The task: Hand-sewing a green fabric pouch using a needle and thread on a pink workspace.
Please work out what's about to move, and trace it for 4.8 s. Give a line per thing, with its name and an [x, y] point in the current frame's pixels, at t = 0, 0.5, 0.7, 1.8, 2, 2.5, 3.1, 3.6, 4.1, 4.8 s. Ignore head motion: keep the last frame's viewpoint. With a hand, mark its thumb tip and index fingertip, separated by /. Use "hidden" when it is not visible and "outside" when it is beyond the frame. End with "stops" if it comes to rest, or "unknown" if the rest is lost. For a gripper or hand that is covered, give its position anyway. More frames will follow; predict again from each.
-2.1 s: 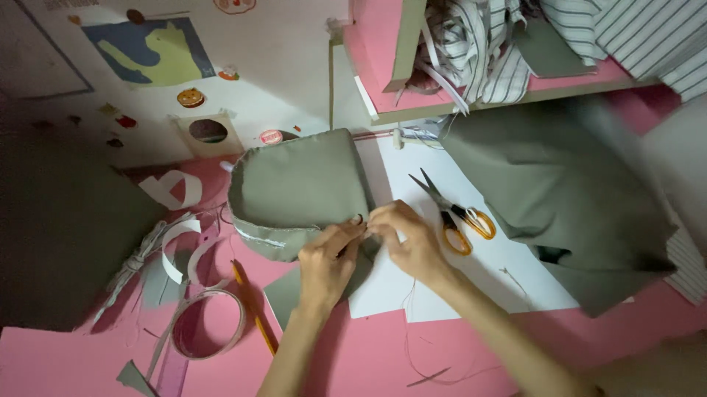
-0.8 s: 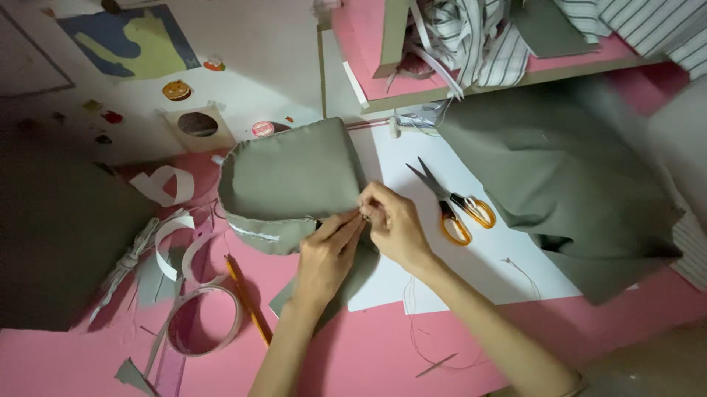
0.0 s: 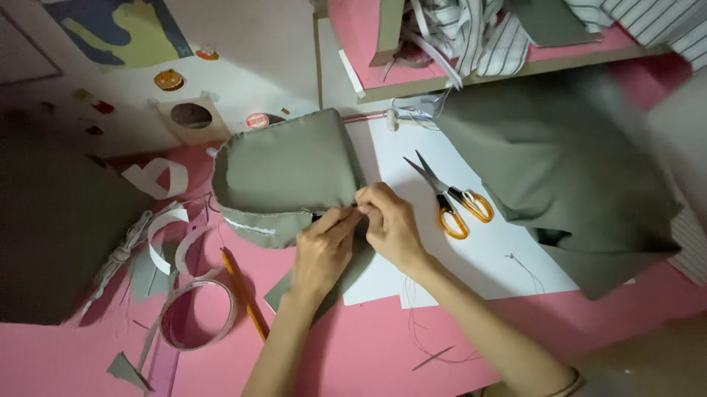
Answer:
sewing needle with thread: [357, 206] [363, 204] [359, 205] [369, 198] [366, 197] [363, 206] [364, 205] [357, 205] [362, 204] [357, 210]
green fabric strip: [320, 281] [313, 284] [368, 300] [293, 241] [287, 247] [284, 244] [285, 251] stops
left hand: [349, 220]/[361, 219] [354, 221]/[358, 217] [335, 215]/[366, 253] [347, 254]/[354, 238] [343, 196]/[378, 238] [361, 207]/[372, 225] [360, 207]/[371, 232] [359, 210]/[372, 232] [358, 208]/[369, 231] [360, 214]/[371, 235]
right hand: [363, 200]/[362, 209] [371, 204]/[368, 196] [362, 202]/[362, 204] [376, 189]/[381, 195] [372, 192]/[378, 192] [368, 200]/[366, 208] [369, 202]/[372, 197] [355, 212]/[365, 221] [368, 199]/[369, 199] [366, 205]/[361, 217]

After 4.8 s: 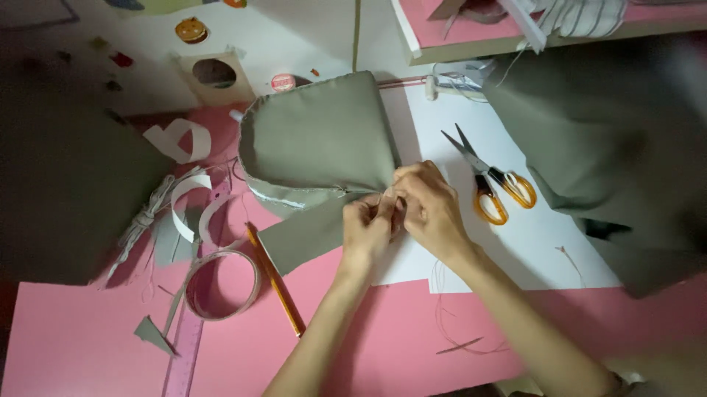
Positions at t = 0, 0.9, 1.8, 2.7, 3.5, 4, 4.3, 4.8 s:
sewing needle with thread: [392, 190] [405, 184] [395, 182] [427, 154] [403, 174] [406, 197] [408, 200] [409, 208]
green fabric strip: [309, 233] [312, 231] [309, 228] [308, 229] [303, 244] stops
left hand: [391, 193]/[403, 216] [402, 188]/[413, 209] [397, 180]/[406, 211] [395, 183]/[404, 210] [391, 188]/[399, 175] [392, 187]/[399, 177] [387, 185]/[399, 176] [381, 190]/[397, 178]
right hand: [402, 184]/[396, 198] [411, 171]/[417, 169] [397, 189]/[399, 193] [443, 146]/[438, 142] [409, 176]/[411, 174] [412, 201]/[413, 209] [439, 209]/[411, 210] [440, 217]/[434, 233]

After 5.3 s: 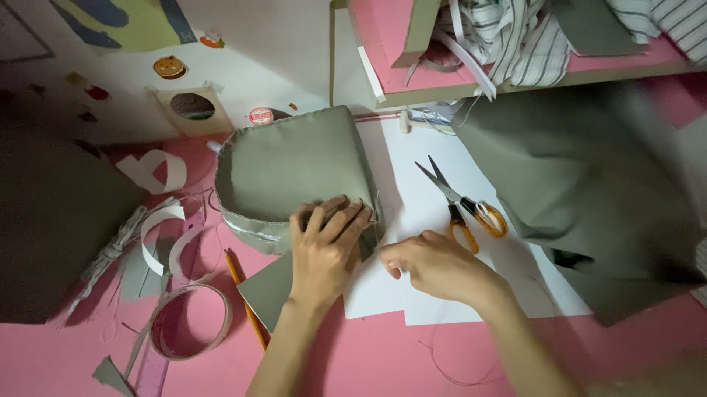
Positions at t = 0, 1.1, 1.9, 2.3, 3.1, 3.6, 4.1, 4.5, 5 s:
green fabric pouch: [295, 175] [291, 176] [280, 175] stops
sewing needle with thread: [379, 250] [358, 259] [404, 208] [399, 243] [383, 246] [389, 239] [387, 225] [391, 220] [383, 226]
green fabric strip: [275, 285] [269, 282] [266, 284] [296, 302] [296, 302] [296, 302] [296, 302] [295, 303] [341, 306]
left hand: [352, 225]/[367, 215] [357, 228]/[365, 217] [354, 218]/[358, 204] [376, 225]/[409, 270] [386, 257]/[383, 273] [373, 266]/[384, 223] [387, 246]/[368, 215] [340, 251]/[356, 221] [362, 226]/[364, 221]
right hand: [413, 265]/[398, 278] [363, 250]/[364, 276] [428, 217]/[415, 227] [419, 239]/[410, 247] [391, 253]/[388, 242] [394, 242]/[392, 246] [415, 216]/[416, 217] [411, 224]/[405, 219] [389, 230]/[388, 222]

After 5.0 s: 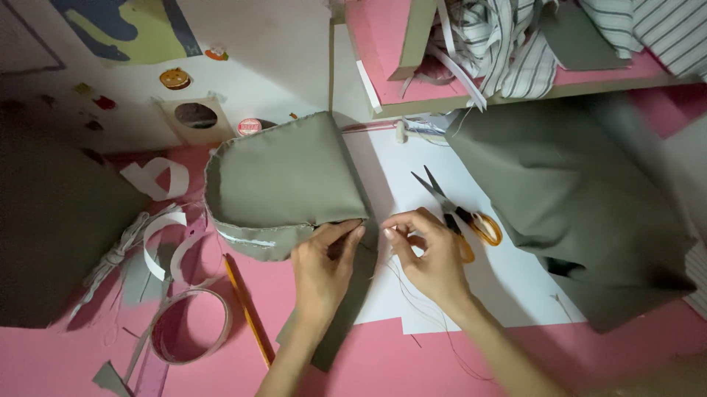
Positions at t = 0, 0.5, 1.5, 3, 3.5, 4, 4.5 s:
green fabric pouch: [284, 182] [283, 182] [285, 182] [288, 184] [294, 193] stops
green fabric strip: [340, 303] [351, 306] [360, 311] [348, 311] [358, 314] [357, 314] [350, 308]
left hand: [361, 228]/[362, 224] [357, 234]/[361, 226] [363, 236]/[360, 224] [356, 217]/[363, 220] [365, 231]/[374, 234] [371, 246]/[372, 207] [355, 236]/[377, 216]
right hand: [386, 232]/[386, 225] [381, 231]/[378, 228] [378, 226]/[375, 225] [378, 231]/[378, 230] [385, 228]/[385, 230] [381, 239]/[383, 242] [382, 229]/[382, 240]

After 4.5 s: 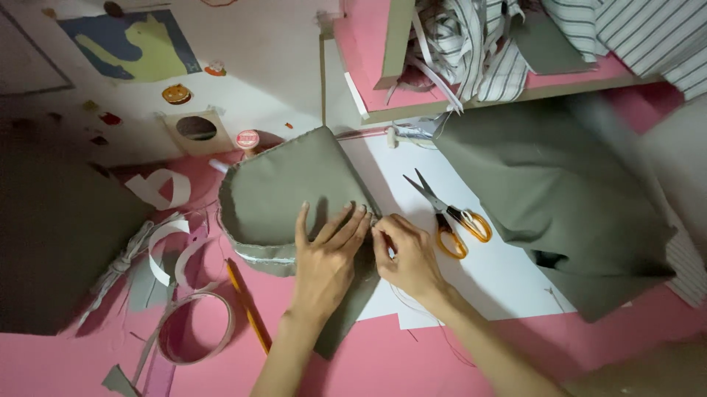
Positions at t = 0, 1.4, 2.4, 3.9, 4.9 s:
green fabric pouch: [294, 198] [292, 201] [297, 197] [306, 180] [300, 187]
sewing needle with thread: [372, 226] [369, 226] [378, 211] [380, 215] [381, 240]
green fabric strip: [346, 301] [349, 299] [328, 262] [289, 248] [281, 269]
left hand: [350, 238]/[370, 218] [351, 237]/[367, 229] [317, 293]/[326, 271] [346, 227]/[355, 220] [363, 245]/[363, 254]
right hand: [376, 230]/[377, 241] [376, 231]/[372, 221] [380, 219]/[384, 220] [383, 218]/[384, 216] [386, 243]/[387, 235]

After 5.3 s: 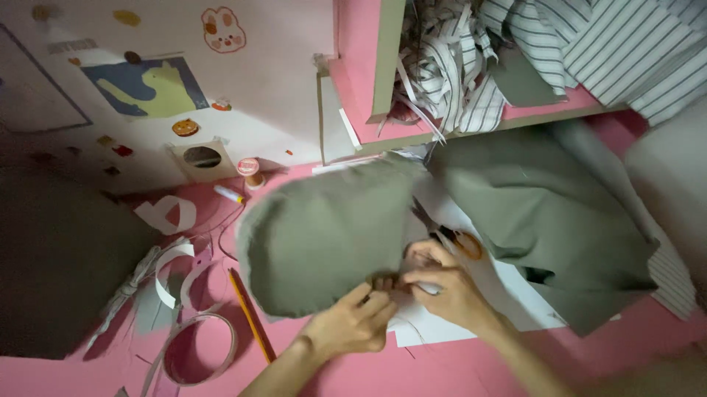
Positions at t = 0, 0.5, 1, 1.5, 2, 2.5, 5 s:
green fabric pouch: [323, 237] [319, 241] [323, 247] [308, 223] [300, 258] [314, 243] [317, 251]
sewing needle with thread: [402, 280] [386, 278] [385, 276] [378, 287] [375, 289] [376, 292] hidden
green fabric strip: [283, 296] [283, 306] [283, 315] [280, 328] [275, 345] [276, 317] [274, 336]
left hand: [374, 313]/[369, 325] [367, 295]/[363, 308] [365, 294]/[362, 301] [355, 292]/[366, 297] [369, 304]/[367, 308] [368, 297]/[357, 312] [359, 312]/[374, 304]
right hand: [412, 279]/[401, 282] [401, 279]/[391, 276] [394, 280]/[394, 284] [390, 289]/[381, 299] [383, 291]/[385, 296] [379, 288]/[378, 297] unknown

